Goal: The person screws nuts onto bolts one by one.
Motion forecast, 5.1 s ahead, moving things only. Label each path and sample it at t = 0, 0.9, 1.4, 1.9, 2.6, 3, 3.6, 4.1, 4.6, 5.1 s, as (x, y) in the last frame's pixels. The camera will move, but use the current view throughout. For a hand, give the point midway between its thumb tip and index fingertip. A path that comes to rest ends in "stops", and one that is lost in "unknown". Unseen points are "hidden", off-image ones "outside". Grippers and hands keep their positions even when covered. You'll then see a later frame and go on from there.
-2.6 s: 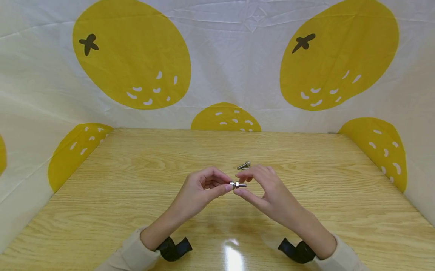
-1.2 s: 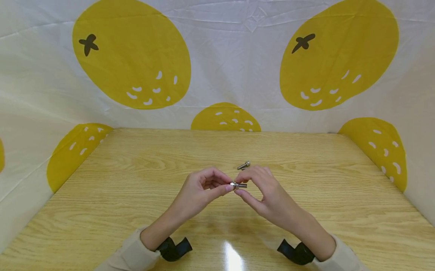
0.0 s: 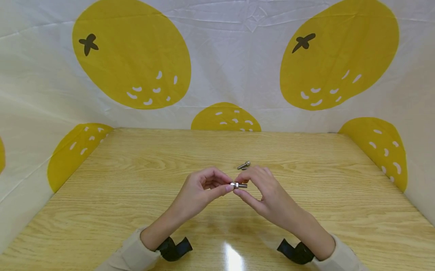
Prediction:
silver bolt: (239, 186) (239, 185) (235, 185) (240, 186) (240, 185) (240, 186) (239, 185) (239, 186) (239, 186) (230, 176)
silver hex nut: (237, 185) (237, 185) (237, 185) (237, 186) (236, 185) (236, 185) (236, 184) (235, 186) (235, 185) (227, 176)

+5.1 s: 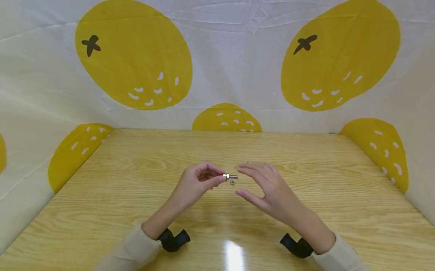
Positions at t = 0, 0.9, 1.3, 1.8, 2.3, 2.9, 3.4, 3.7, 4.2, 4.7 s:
silver bolt: (231, 176) (222, 162) (228, 167) stops
silver hex nut: (228, 176) (219, 162) (222, 164) (225, 167) stops
silver bolt: hidden (248, 170) (248, 170) (248, 170) (248, 170) (248, 170) (246, 172) (248, 174) (249, 171) (240, 162)
left hand: (224, 179) (218, 163) (224, 166) (222, 167) (227, 163) (253, 165) (250, 173) (251, 174) (250, 170) (240, 159)
right hand: (237, 183) (254, 183) (255, 184) (255, 184) (257, 183) (261, 181) (262, 180) (262, 180) (261, 181) (258, 183)

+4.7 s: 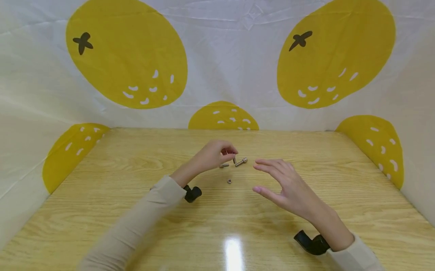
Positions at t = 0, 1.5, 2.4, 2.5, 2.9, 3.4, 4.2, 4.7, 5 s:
silver bolt: (235, 159) (220, 171) (219, 171) (220, 171) (220, 171) (226, 175) (230, 176) (230, 172) (230, 171)
silver hex nut: (229, 181) (229, 180) (237, 179) (238, 179) (241, 178) (241, 178) (239, 177) (240, 174) (240, 173)
left hand: (236, 156) (215, 172) (215, 171) (215, 172) (216, 172) (222, 178) (225, 179) stops
right hand: (254, 180) (227, 184) (233, 188) (234, 188) (237, 182) (237, 183) (235, 180) (238, 178) (239, 177)

